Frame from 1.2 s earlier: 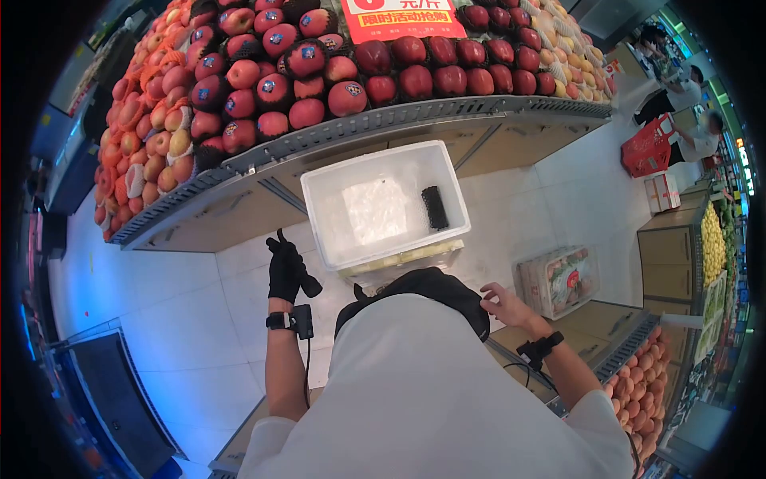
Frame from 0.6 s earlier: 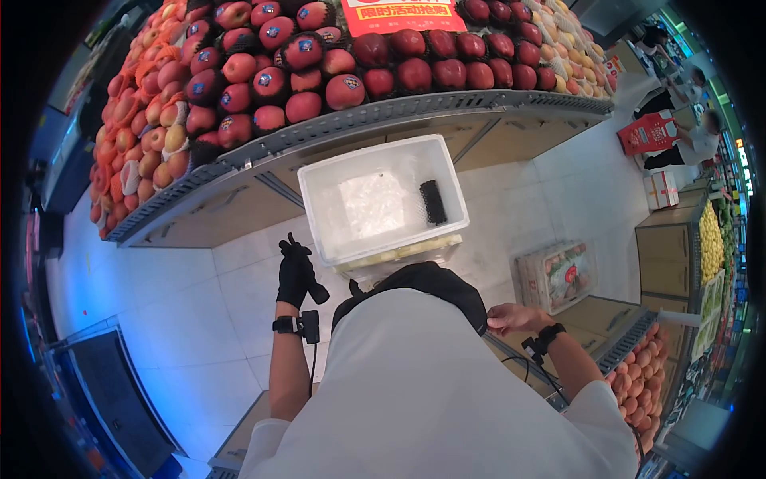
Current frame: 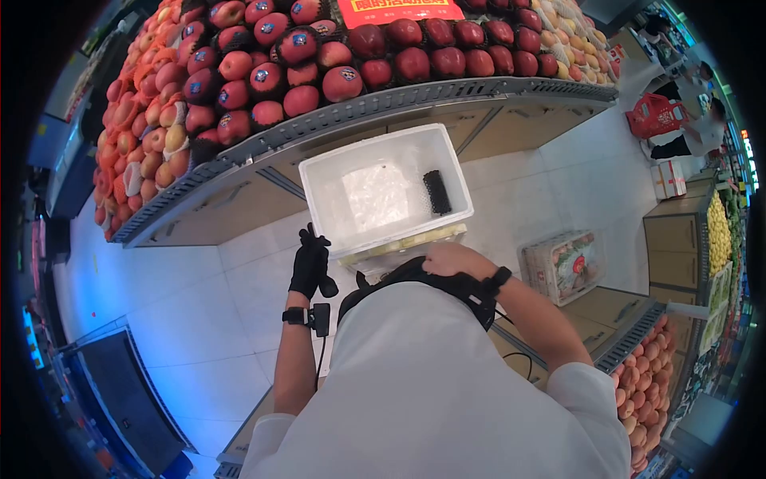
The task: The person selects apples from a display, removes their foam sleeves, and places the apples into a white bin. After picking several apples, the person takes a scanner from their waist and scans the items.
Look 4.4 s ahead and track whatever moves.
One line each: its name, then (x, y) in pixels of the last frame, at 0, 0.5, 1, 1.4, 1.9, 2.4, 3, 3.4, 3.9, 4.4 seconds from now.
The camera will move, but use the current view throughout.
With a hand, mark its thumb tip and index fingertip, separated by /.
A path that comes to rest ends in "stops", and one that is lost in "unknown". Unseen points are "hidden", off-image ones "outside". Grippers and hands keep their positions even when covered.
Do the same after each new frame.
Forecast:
left hand: (326, 245)/(327, 244) (389, 267)/(394, 262) (418, 277)/(423, 274) (416, 275)/(426, 264) (447, 281)/(451, 277) (450, 282)/(454, 279) (450, 274)/(454, 275) (452, 277)/(455, 276) (444, 275)/(451, 266) (400, 221)/(411, 209)
right hand: (426, 267)/(436, 266) (452, 286)/(451, 280) (462, 293)/(458, 288) (462, 299)/(465, 293) (469, 299)/(474, 290) (466, 298)/(475, 291) (462, 297)/(454, 282) (462, 301)/(457, 289) (475, 302)/(474, 290) (421, 256)/(419, 239)

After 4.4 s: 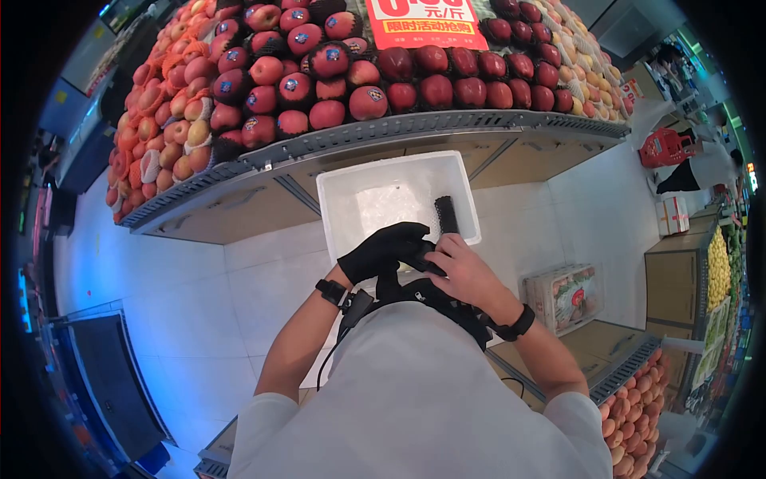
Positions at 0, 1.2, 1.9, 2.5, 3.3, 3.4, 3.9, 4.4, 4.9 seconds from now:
black handheld scanner: (424, 257) (389, 234) (367, 179) (334, 153) (294, 132) (314, 147) (373, 188) (368, 205) (402, 167)
left hand: (415, 242)/(426, 232) (379, 229)/(381, 220) (352, 183)/(348, 173) (319, 161)/(315, 153) (279, 150)/(275, 142) (296, 159)/(295, 152) (339, 193)/(347, 186) (354, 204)/(347, 201) (369, 209)/(360, 211)
right hand: (432, 277)/(432, 261) (396, 233)/(397, 220) (357, 272)/(350, 262) (334, 271)/(332, 252) (317, 261)/(313, 239) (335, 228)/(334, 207) (367, 188)/(368, 171) (342, 240)/(355, 189) (389, 164)/(403, 147)

